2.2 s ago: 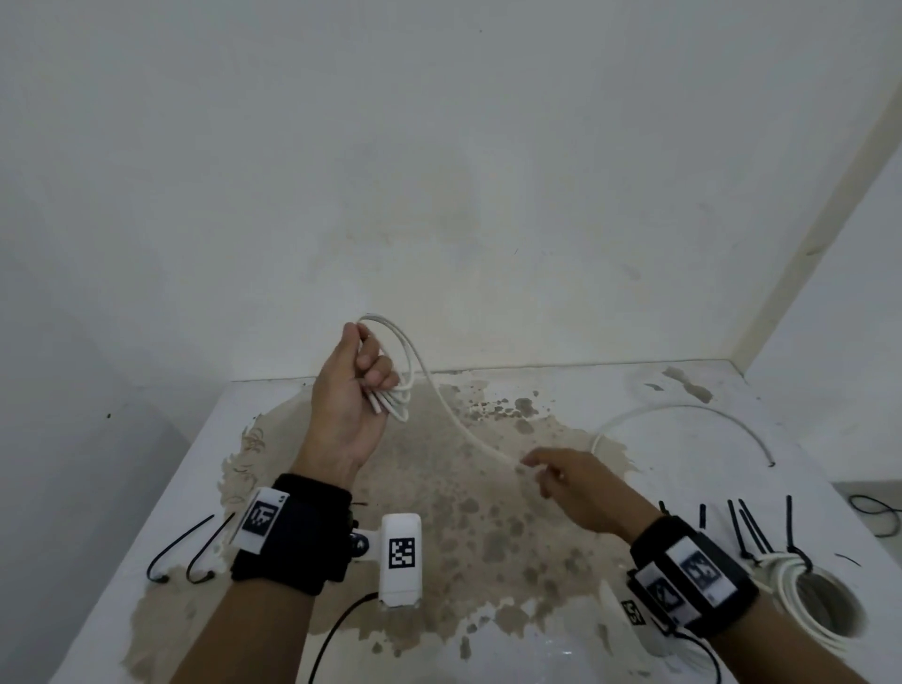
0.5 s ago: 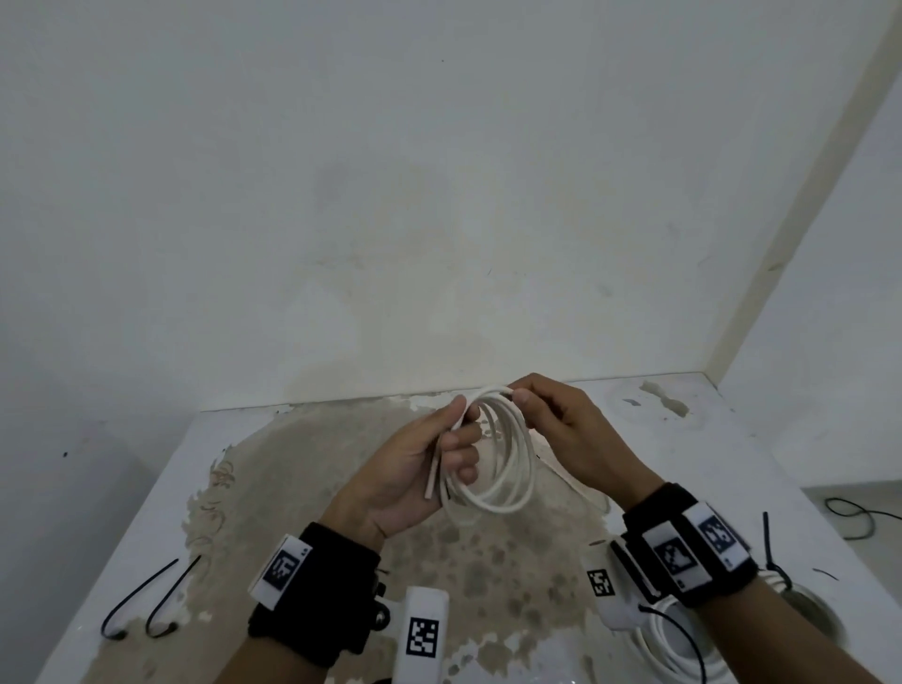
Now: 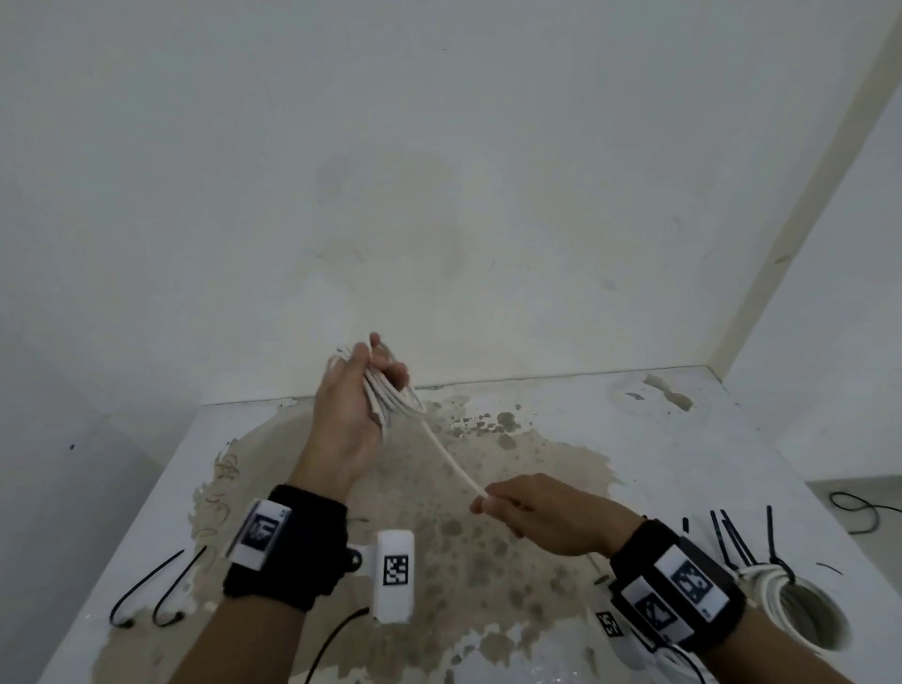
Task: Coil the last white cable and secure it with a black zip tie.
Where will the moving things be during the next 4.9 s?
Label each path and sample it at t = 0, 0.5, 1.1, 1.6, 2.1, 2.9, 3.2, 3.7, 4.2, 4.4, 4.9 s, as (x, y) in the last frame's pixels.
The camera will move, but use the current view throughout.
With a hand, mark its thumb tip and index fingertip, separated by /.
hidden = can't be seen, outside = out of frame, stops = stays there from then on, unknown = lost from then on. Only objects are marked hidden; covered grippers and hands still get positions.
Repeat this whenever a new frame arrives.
white cable: (390, 394) (478, 487) (440, 434) (491, 474) (544, 494) (584, 479) (572, 480) (528, 508) (508, 491) (511, 488) (528, 503)
left hand: (371, 353)/(393, 356) (459, 430)/(488, 447) (405, 394)/(433, 392) (487, 428)/(522, 445) (531, 438)/(560, 478) (583, 492)/(570, 479) (583, 499)/(576, 505) (492, 451)/(492, 427) (452, 435)/(482, 459) (452, 434)/(475, 429) (466, 423)/(502, 469)
right hand: (477, 499)/(481, 520) (513, 425)/(513, 437) (485, 506)/(468, 496) (494, 482)/(498, 457) (555, 479)/(535, 500) (600, 442)/(552, 451) (583, 449)/(540, 464) (543, 446)/(530, 474) (518, 435)/(490, 467) (511, 453)/(493, 460) (517, 459)/(496, 462)

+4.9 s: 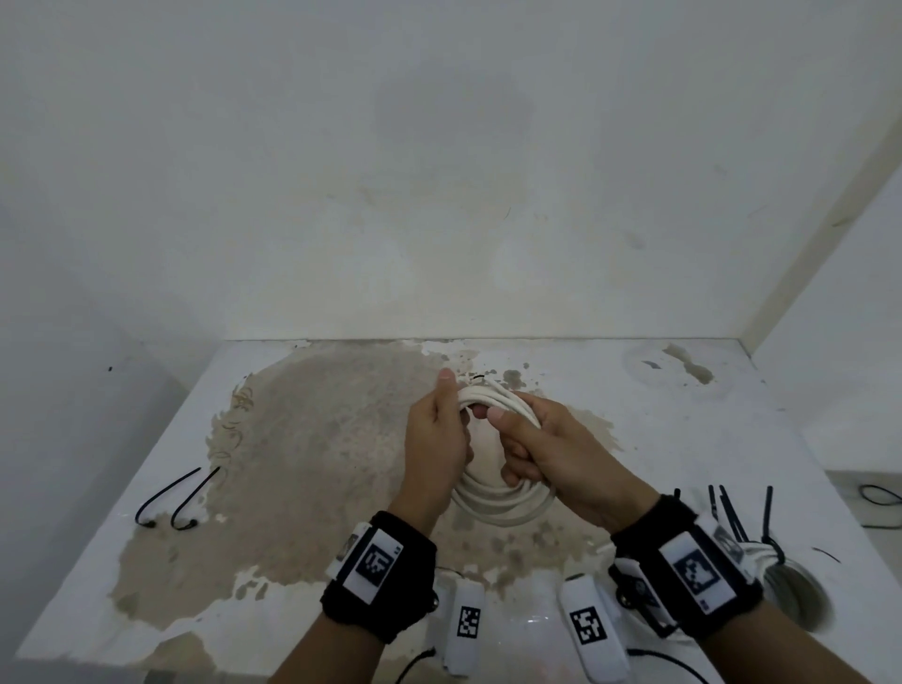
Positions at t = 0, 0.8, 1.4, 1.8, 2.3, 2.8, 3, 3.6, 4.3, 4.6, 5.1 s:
white cable: (499, 454) (385, 463) (339, 476) (381, 474) (484, 450) (525, 421) (535, 439) (524, 437) (523, 435) (515, 428) (495, 418)
black zip tie: (187, 499) (187, 499) (191, 495) (259, 478) (413, 446) (514, 455) (517, 494) (532, 471) (517, 443) (505, 433) (506, 412)
left hand: (447, 371)/(478, 419) (345, 405)/(366, 424) (182, 528)/(185, 528) (254, 507)/(259, 502) (410, 410)/(424, 413) (516, 412)/(533, 413) (519, 422)/(540, 437) (525, 440)/(536, 444) (514, 425)/(526, 421) (510, 429)/(527, 422) (491, 415)/(507, 413)
right hand: (491, 409)/(472, 411) (398, 389)/(393, 434) (366, 415)/(360, 454) (404, 412)/(397, 451) (520, 385)/(501, 429) (556, 382)/(524, 419) (572, 399)/(537, 446) (555, 418)/(547, 462) (513, 430)/(513, 445) (515, 433)/(507, 445) (509, 417)/(517, 453)

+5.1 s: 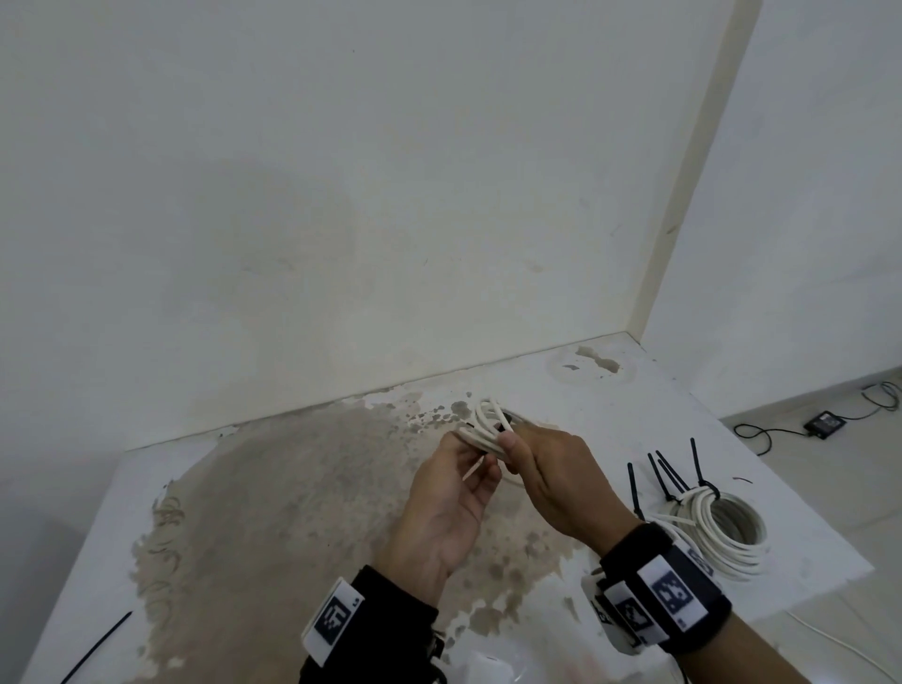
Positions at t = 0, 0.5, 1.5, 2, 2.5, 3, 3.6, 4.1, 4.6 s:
black zip tie: (499, 429) (475, 450) (474, 427) (486, 426) (498, 398) (520, 378) (491, 391) (496, 395) (469, 391)
left hand: (484, 436)/(498, 430) (477, 414)/(497, 432) (460, 431)/(474, 419) (481, 428)/(471, 419) (423, 458)/(408, 415) (464, 488)/(477, 497) (436, 409)/(467, 367) (413, 400)/(451, 378) (477, 389)/(494, 364)
right hand: (506, 432)/(514, 465) (493, 437)/(521, 467) (510, 403)/(494, 426) (519, 393)/(494, 417) (533, 383)/(506, 414) (548, 378)/(522, 410) (515, 385)/(511, 436) (511, 383)/(494, 421) (496, 388)/(468, 393)

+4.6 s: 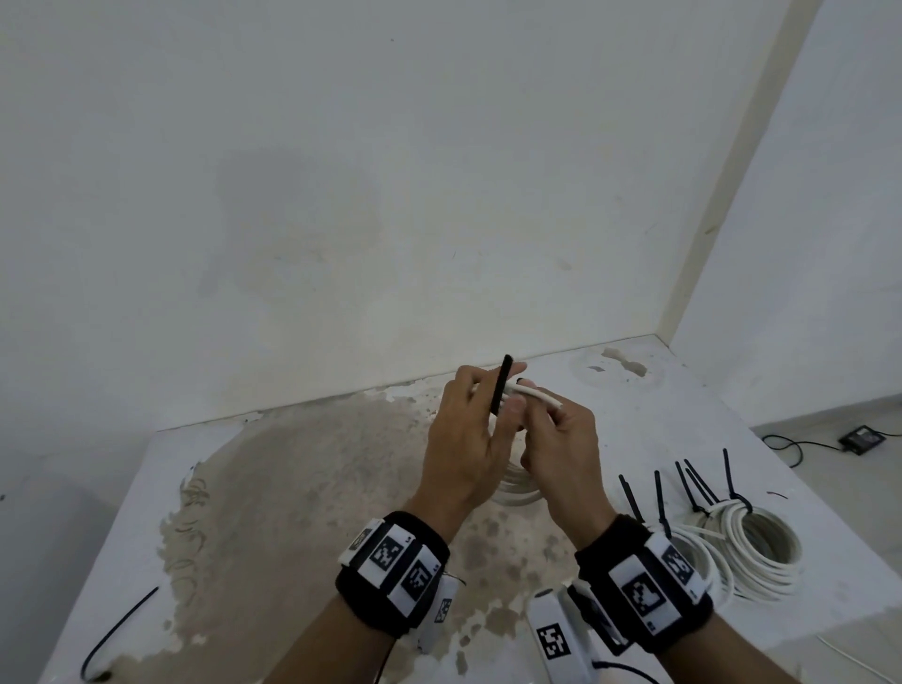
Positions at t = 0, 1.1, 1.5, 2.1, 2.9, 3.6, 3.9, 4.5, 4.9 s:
white cable: (516, 444) (490, 441) (471, 451) (458, 444) (462, 463) (504, 465) (512, 449) (513, 456) (525, 441)
black zip tie: (499, 391) (490, 378) (461, 384) (445, 399) (435, 455) (488, 438) (495, 442) (502, 429) (523, 374)
left hand: (509, 389)/(526, 364) (461, 374)/(483, 362) (442, 384)/(450, 410) (431, 398)/(431, 430) (435, 418)/(435, 454) (497, 440)/(492, 414) (495, 425)/(493, 404) (511, 384)/(511, 397) (525, 314)/(538, 347)
right hand: (527, 389)/(498, 393) (495, 386)/(468, 396) (470, 397)/(448, 418) (447, 414)/(431, 428) (442, 452)/(428, 466) (492, 443)/(489, 463) (500, 448)/(492, 455) (509, 443)/(487, 438) (534, 397)/(522, 437)

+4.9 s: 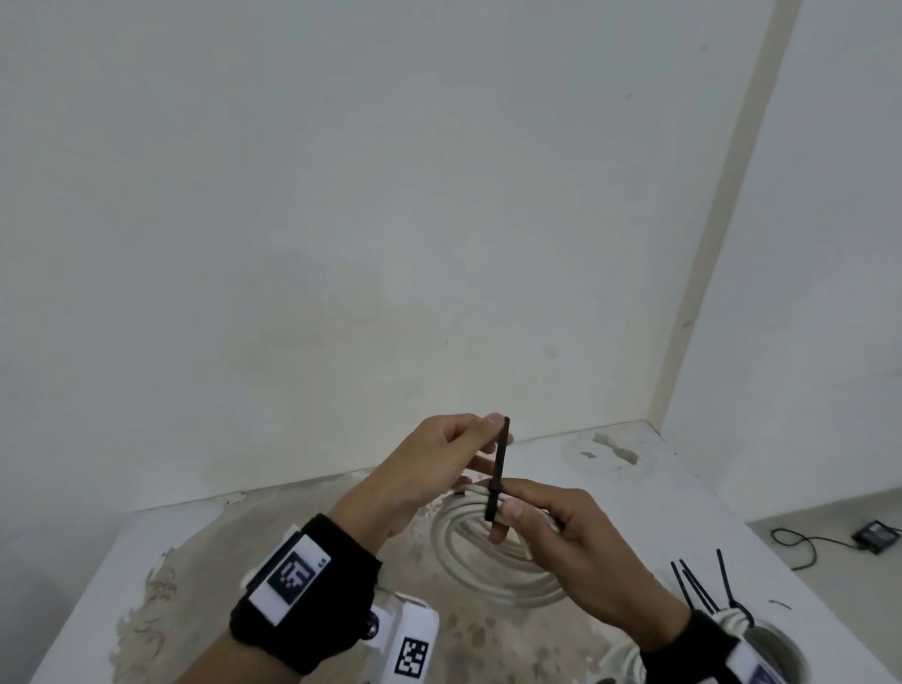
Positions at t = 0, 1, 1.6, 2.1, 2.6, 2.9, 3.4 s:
white cable: (498, 546) (502, 494) (622, 565) (773, 594) (710, 569) (700, 621) (680, 645)
black zip tie: (498, 474) (490, 415) (624, 464) (757, 480) (709, 490) (687, 530) (647, 577)
left hand: (500, 415)/(513, 446) (483, 402)/(494, 426) (620, 475)/(621, 512) (727, 465)/(713, 484) (696, 505)/(694, 537) (685, 556)/(679, 585) (642, 604)/(641, 611)
right hand: (508, 499)/(495, 540) (503, 416)/(484, 444) (619, 454)/(629, 484) (749, 483)/(740, 476) (701, 492)/(706, 498) (673, 525)/(675, 534) (687, 606)/(675, 602)

